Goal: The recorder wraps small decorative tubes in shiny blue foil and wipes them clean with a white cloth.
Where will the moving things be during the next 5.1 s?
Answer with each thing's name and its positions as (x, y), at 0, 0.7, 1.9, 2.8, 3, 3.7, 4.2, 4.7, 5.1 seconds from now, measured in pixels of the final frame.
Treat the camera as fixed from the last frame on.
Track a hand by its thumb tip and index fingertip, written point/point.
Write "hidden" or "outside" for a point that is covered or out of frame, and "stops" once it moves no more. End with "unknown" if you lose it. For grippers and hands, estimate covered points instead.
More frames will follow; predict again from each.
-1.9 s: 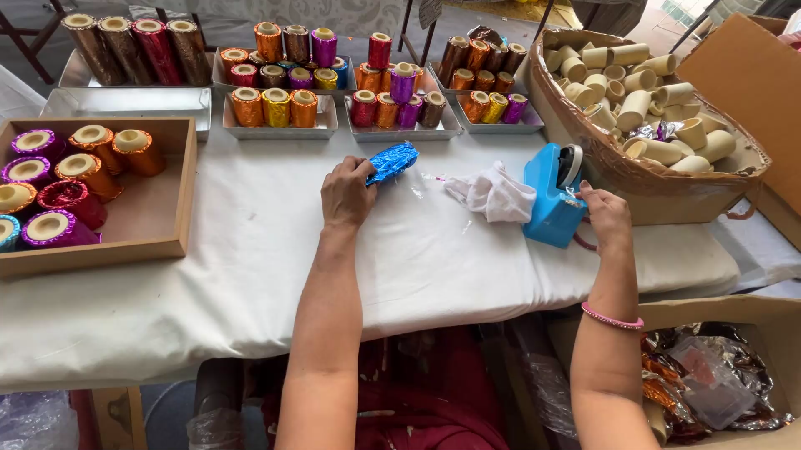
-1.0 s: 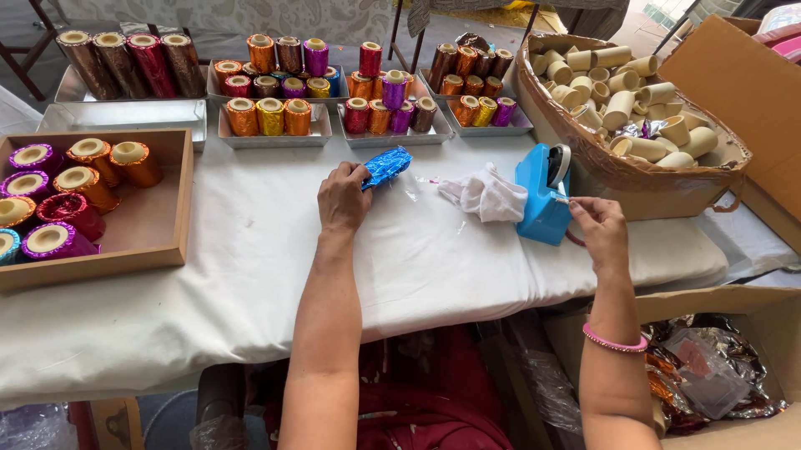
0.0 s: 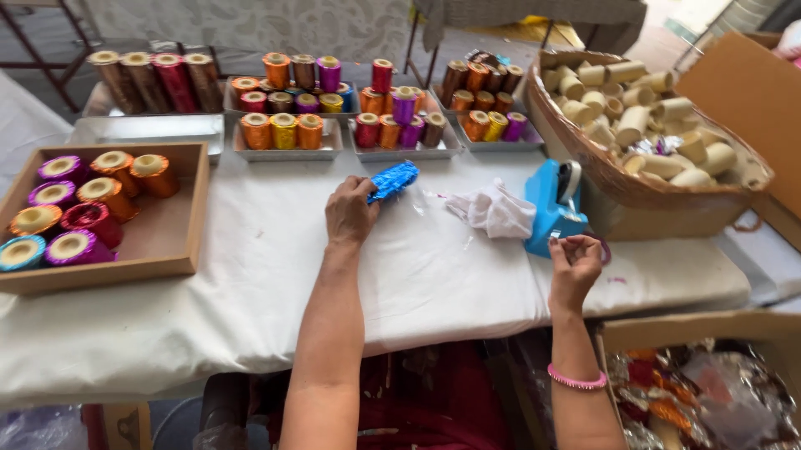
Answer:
blue foil-wrapped tube: (393, 181) (378, 180) (373, 182) (363, 197) (367, 172) (369, 188) (363, 182) (378, 199) (378, 200)
left hand: (375, 201)/(373, 184) (370, 203)/(366, 186) (367, 202)/(361, 185) (363, 206)/(357, 181) (374, 190)/(330, 142) (375, 209)/(359, 174) (374, 201)/(347, 172) (381, 208)/(372, 183) (375, 198)/(376, 185)
right hand: (551, 238)/(568, 237) (377, 178)/(386, 165) (387, 187)/(392, 171) (372, 210)/(362, 174) (366, 195)/(382, 155) (359, 191)/(377, 172) (383, 180)/(394, 163) (377, 188)/(384, 170) (382, 178)/(384, 173)

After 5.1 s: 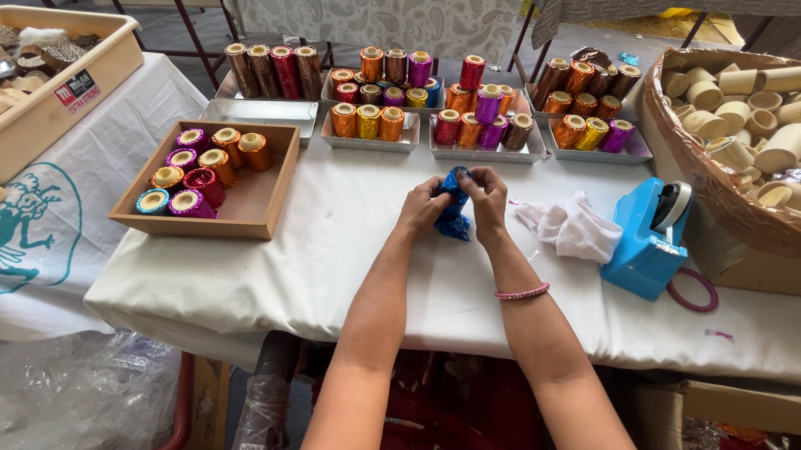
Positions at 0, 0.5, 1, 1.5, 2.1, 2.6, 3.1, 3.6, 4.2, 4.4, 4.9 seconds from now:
right hand: (461, 179)/(464, 175) (474, 174)/(471, 168) (461, 186)/(462, 180) (460, 180)/(456, 180) (460, 177)/(458, 180) (458, 179)/(455, 179) (455, 189)/(455, 185) (456, 195)/(452, 188) (448, 214)/(448, 194) (448, 213)/(446, 195) (454, 204)/(452, 196)

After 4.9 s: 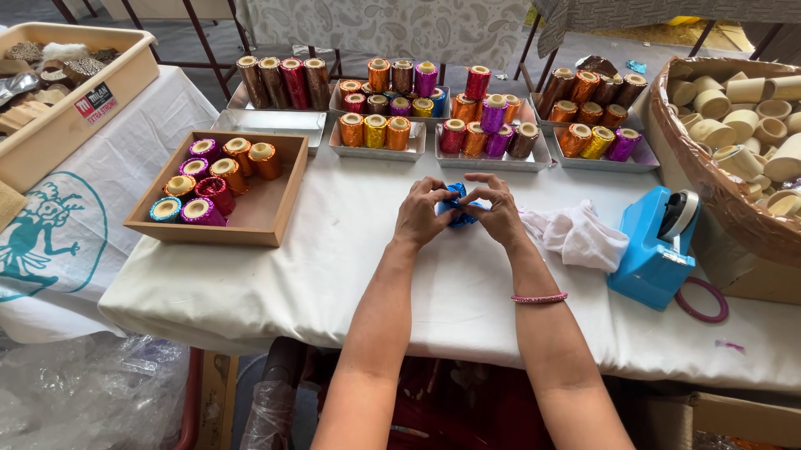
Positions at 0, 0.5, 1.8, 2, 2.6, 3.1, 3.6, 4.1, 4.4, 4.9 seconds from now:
blue foil-wrapped tube: (457, 205) (462, 211) (474, 212) (478, 213) (471, 209) (461, 203) (460, 205) (462, 204) (463, 206) (459, 183)
piece of clear tape: hidden hidden (688, 248) (700, 252) (580, 228) (480, 176) (481, 190) (483, 193) (480, 195) hidden
left hand: (456, 214)/(455, 195) (458, 210)/(464, 202) (472, 214)/(477, 205) (473, 215)/(478, 205) (467, 211)/(472, 201) (461, 209)/(452, 171) (459, 207)/(461, 179) (470, 208)/(463, 198) (466, 210)/(461, 197) (460, 192)/(435, 163)
right hand: (461, 210)/(460, 202) (467, 190)/(471, 180) (696, 241)/(691, 240) (711, 247)/(709, 243) (586, 230)/(585, 224) (477, 176)/(481, 163) (469, 197)/(492, 173) (468, 207)/(478, 182) (479, 208)/(489, 184) (483, 181)/(507, 166)

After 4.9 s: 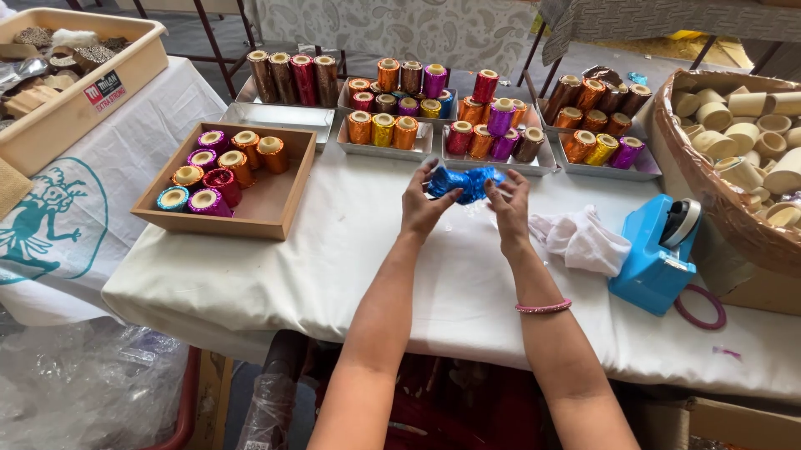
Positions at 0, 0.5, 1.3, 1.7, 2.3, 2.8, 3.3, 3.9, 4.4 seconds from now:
blue foil-wrapped tube: (463, 184) (453, 190) (443, 190) (441, 189) (447, 195) (450, 195) (454, 203) (449, 195) (437, 190)
left hand: (464, 193)/(440, 164) (442, 205)/(439, 176) (435, 202)/(430, 167) (432, 200)/(430, 166) (432, 201)/(435, 167) (434, 203)/(442, 170) (432, 202)/(443, 174) (433, 203)/(436, 172) (418, 197)/(420, 168)
right hand: (487, 182)/(509, 169) (491, 182)/(495, 173) (454, 209)/(460, 202) (443, 211)/(454, 198) (467, 191)/(465, 178) (467, 195)/(465, 190) (476, 196)/(471, 187) (436, 218)/(451, 197) (457, 204)/(459, 191)

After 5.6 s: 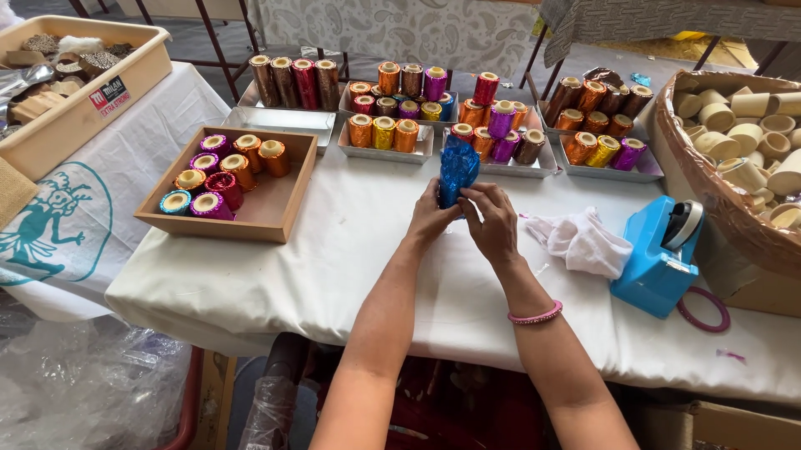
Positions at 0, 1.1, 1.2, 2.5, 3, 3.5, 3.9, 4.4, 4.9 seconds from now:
blue foil-wrapped tube: (456, 172) (460, 197) (457, 192) (452, 194) (445, 200) (445, 197) (450, 212) stops
left hand: (466, 203)/(455, 186) (465, 210)/(462, 185) (460, 207)/(454, 179) (449, 188)/(447, 174) (436, 183)/(447, 184) (429, 175)/(441, 185) (452, 192)/(452, 194) (450, 198)/(446, 197) (446, 198)/(445, 197)
right hand: (461, 200)/(465, 190) (470, 194)/(479, 179) (469, 195)/(480, 182) (455, 201)/(474, 181) (453, 203)/(462, 192) (447, 209)/(461, 201) (446, 216)/(455, 207) stops

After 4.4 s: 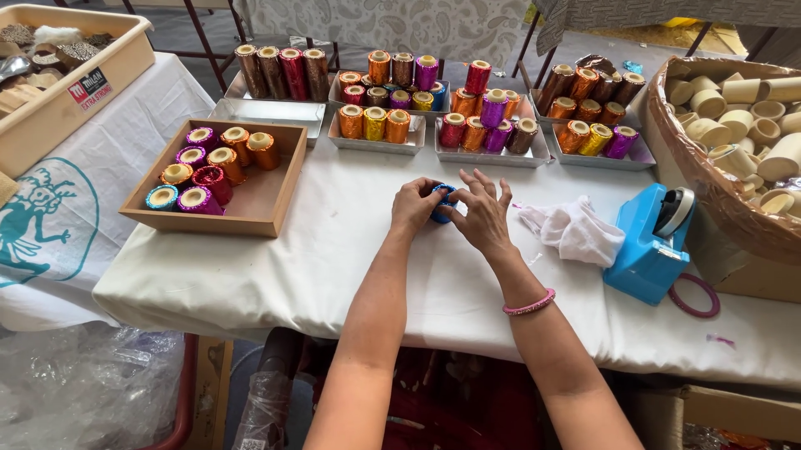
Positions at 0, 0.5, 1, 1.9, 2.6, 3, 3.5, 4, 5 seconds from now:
blue foil-wrapped tube: (442, 204) (442, 204) (441, 204) (440, 204) (439, 205) (444, 193) (441, 194) (444, 195) (453, 188)
left hand: (444, 190)/(440, 189) (441, 190)/(439, 190) (439, 192)/(438, 190) (436, 192)/(437, 189) (426, 181)/(440, 181) (430, 170)/(439, 174) (465, 208)/(446, 181) (464, 216)/(446, 180) (461, 203)/(448, 180)
right hand: (442, 211)/(450, 203) (440, 211)/(447, 199) (440, 211)/(445, 204) (434, 218)/(444, 193) (440, 216)/(443, 200) (453, 198)/(453, 185) (452, 198)/(453, 197) (455, 196)/(453, 198) (469, 188)/(466, 183)

